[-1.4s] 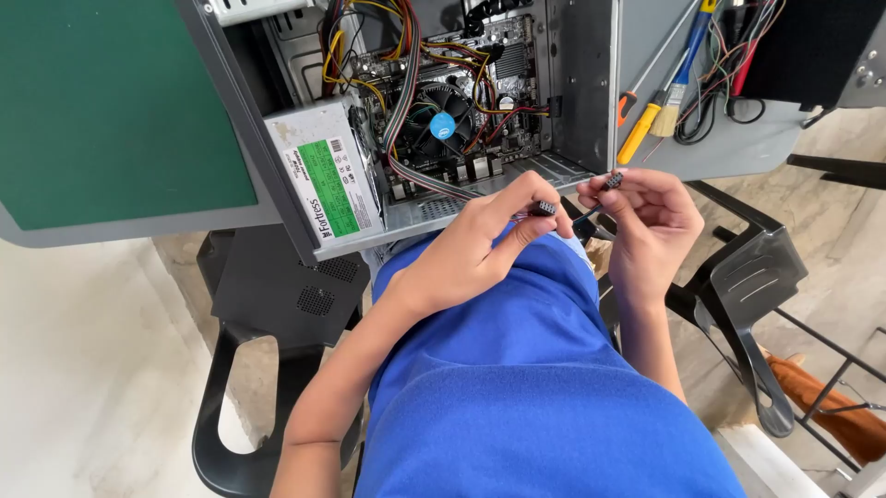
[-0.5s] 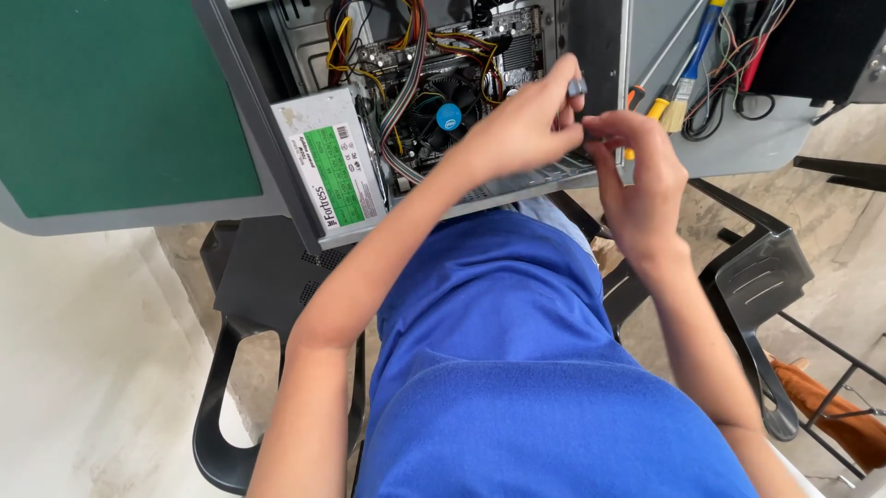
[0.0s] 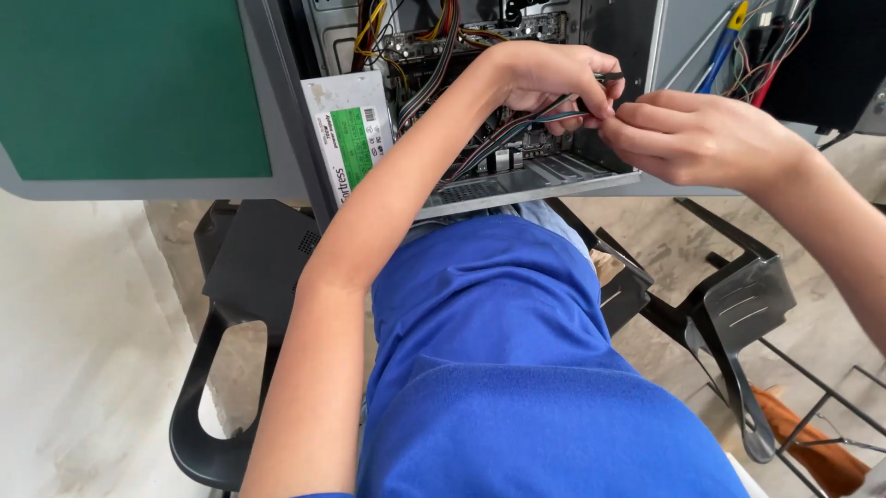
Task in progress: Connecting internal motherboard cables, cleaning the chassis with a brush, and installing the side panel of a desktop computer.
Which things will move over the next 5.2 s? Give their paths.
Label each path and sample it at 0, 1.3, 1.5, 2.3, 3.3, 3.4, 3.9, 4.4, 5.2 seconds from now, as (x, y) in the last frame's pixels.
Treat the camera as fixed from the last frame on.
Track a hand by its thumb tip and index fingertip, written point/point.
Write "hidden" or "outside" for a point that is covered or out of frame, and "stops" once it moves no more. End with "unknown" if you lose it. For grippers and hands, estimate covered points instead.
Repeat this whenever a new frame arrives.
multicolored motherboard power cable bundle: (464, 166) (479, 155) (484, 151) (490, 149) (496, 147) (496, 148) (498, 146) (503, 143) (507, 141)
left hand: (611, 116)/(610, 100) (556, 2)/(578, 45) outside/(582, 3) outside/(577, 6) outside/(589, 4) outside/(588, 3) outside/(590, 6) outside/(597, 10) outside/(604, 14)
right hand: (616, 141)/(605, 123) (599, 122)/(577, 121) (594, 129)/(582, 122) (591, 135)/(580, 128) (593, 139)/(586, 127) stops

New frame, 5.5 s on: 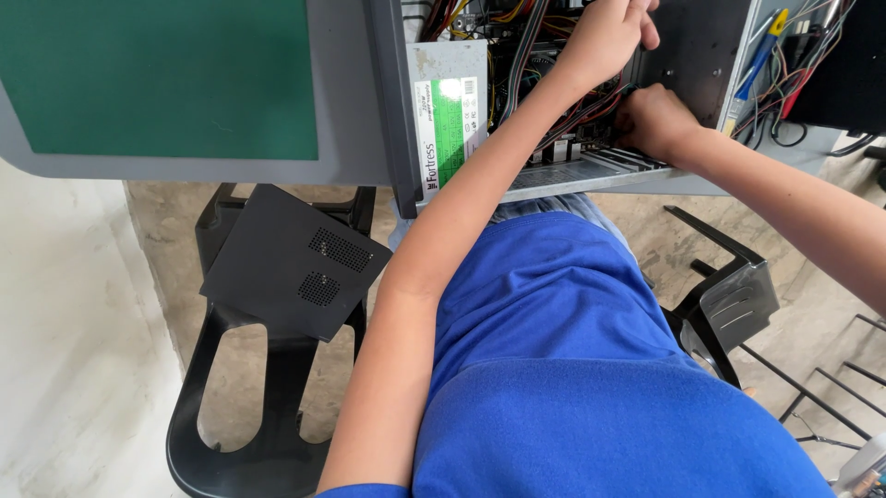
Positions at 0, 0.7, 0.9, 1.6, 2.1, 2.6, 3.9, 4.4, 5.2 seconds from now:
multicolored motherboard power cable bundle: (544, 142) (555, 135) (543, 144) (523, 151) (536, 158) (506, 120) (482, 131) (513, 109) (468, 146)
left hand: outside/(655, 14) outside/(653, 15) (649, 1)/(649, 11) (630, 19)/(645, 9) (669, 33)/(647, 39) (679, 92)/(675, 81) (629, 124)/(626, 139) (635, 90)/(653, 69) (604, 146)/(602, 135)
right hand: (620, 148)/(623, 133) (628, 132)/(620, 130) (620, 139)/(615, 122) (618, 135)/(612, 121) (795, 113)/(787, 98) (723, 77)/(739, 54) (661, 117)/(666, 109) (674, 111)/(712, 113) (655, 113)/(657, 102)

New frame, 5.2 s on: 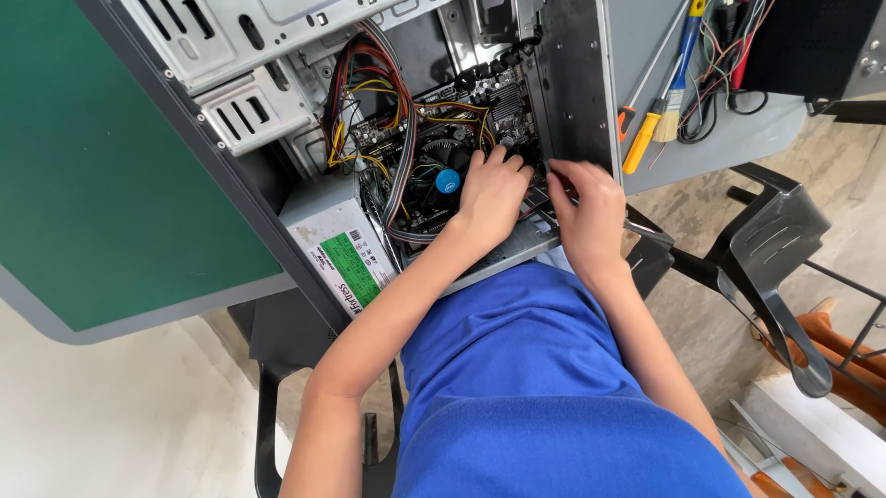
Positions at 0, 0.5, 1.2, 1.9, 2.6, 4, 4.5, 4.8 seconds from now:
multicolored motherboard power cable bundle: (395, 232) (409, 226) (441, 226) (448, 231) (449, 230) (439, 259) (411, 252) (425, 251)
left hand: (532, 185)/(528, 174) (528, 178)/(531, 181) (531, 191)/(538, 191) (537, 190)/(540, 191) (534, 190)/(539, 190) (408, 151)/(395, 150) (345, 157)/(351, 145) (387, 155)/(373, 148)
right hand: (553, 169)/(552, 158) (551, 129)/(545, 134) (555, 128)/(554, 126) (546, 130)/(546, 106) (558, 120)/(557, 97) (556, 181)/(552, 171) (522, 199)/(508, 179) (513, 113)/(485, 86)

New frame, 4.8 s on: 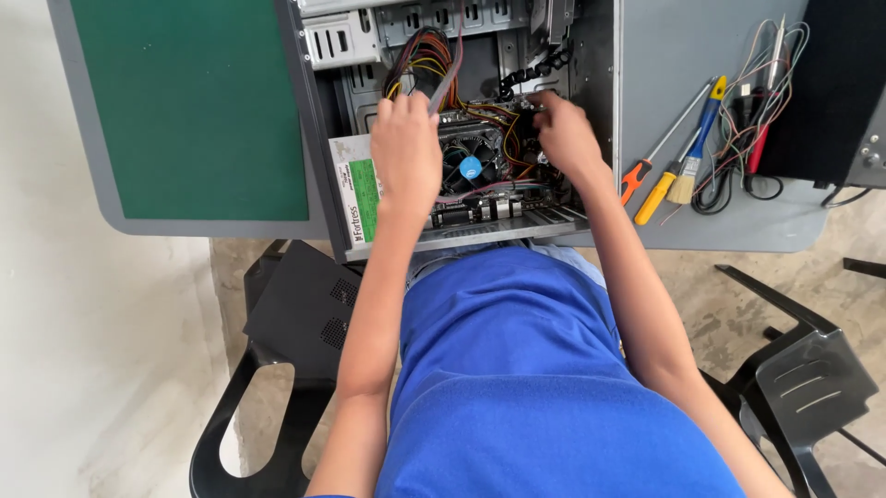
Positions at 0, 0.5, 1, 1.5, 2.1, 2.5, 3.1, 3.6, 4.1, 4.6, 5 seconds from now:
multicolored motherboard power cable bundle: (443, 198) (444, 212) (414, 169) (414, 169) (414, 169) (414, 169) (414, 169) (414, 169) (414, 169) (414, 169) (415, 191)
yellow, red and black drive power cable: (509, 138) (511, 137) (495, 117) (496, 129) (519, 154) (518, 155) (525, 145) (532, 143) (540, 151) (527, 146) (529, 154)
left hand: (436, 117)/(426, 108) (447, 126)/(440, 104) (454, 139)/(461, 102) (492, 139)/(488, 129) (490, 141)/(483, 136) (550, 84)/(538, 77) (564, 79)/(529, 18) (575, 83)/(551, 18) (579, 79)/(559, 28) (525, 37)/(535, 40) (402, 75)/(436, 44)
right hand: (548, 123)/(530, 100) (521, 125)/(525, 115) (506, 134)/(502, 123) (493, 137)/(496, 102) (549, 137)/(555, 137) (551, 108)/(550, 107) (556, 94)/(545, 106) (557, 87)/(552, 99) (569, 116)/(577, 101) (558, 138)/(574, 112) (580, 187)/(533, 154)

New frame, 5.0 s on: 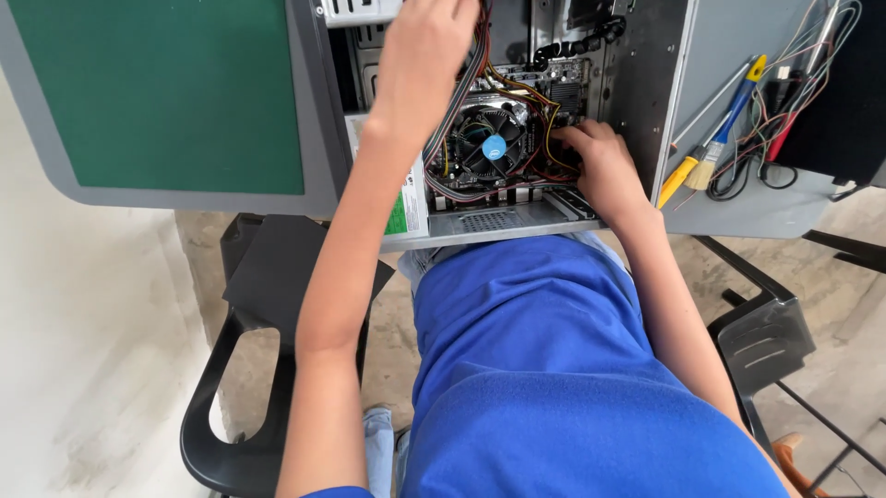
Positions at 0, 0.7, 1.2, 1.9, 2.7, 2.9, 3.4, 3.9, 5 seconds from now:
multicolored motherboard power cable bundle: (432, 177) (436, 167) (439, 125) stops
yellow, red and black drive power cable: hidden hidden (470, 107) (476, 111) (500, 102) (500, 113) (463, 96) (549, 86) (555, 148)
left hand: (420, 38)/(466, 3) (447, 25)/(456, 21) (426, 74)/(429, 48) (412, 86)/(432, 47) (457, 112)/(515, 64) (481, 118)/(497, 110) (478, 42)/(502, 56) (504, 109)/(516, 73) outside
right hand: (603, 175)/(555, 135) (602, 133)/(581, 112) (493, 131)/(467, 114) (490, 146)/(476, 124) (507, 127)/(495, 124) (505, 119)/(516, 110) (507, 211)/(483, 169) (600, 133)/(590, 104) (608, 81)/(598, 82)

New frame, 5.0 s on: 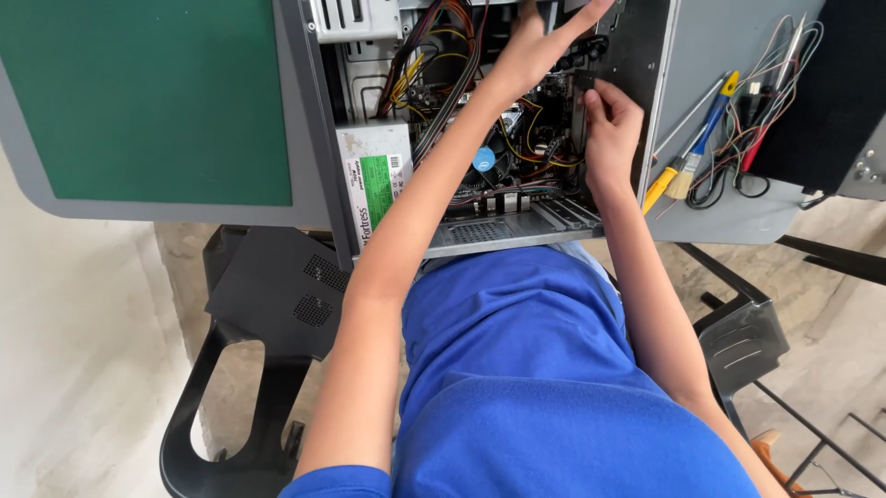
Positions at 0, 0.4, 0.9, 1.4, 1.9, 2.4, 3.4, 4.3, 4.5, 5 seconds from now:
yellow, red and black drive power cable: (540, 155) (541, 154) (537, 151) (542, 152) (542, 151) (540, 152) (553, 119) (560, 113) (568, 105) (578, 89)
left hand: (601, 11)/outside (624, 5)/(601, 22) outside/(592, 25) outside/(589, 20) outside/(588, 22) outside/(574, 19) outside/(575, 21) outside/(578, 11) outside/(567, 17) outside/(583, 12)
right hand: (590, 91)/(580, 91) (577, 80)/(576, 73) (593, 70)/(590, 69) (589, 74)/(588, 89) (586, 69)/(588, 87) (589, 75)/(590, 88) (585, 77)/(588, 84) (584, 79)/(585, 80) (583, 81)/(578, 71) (590, 86)/(600, 61)

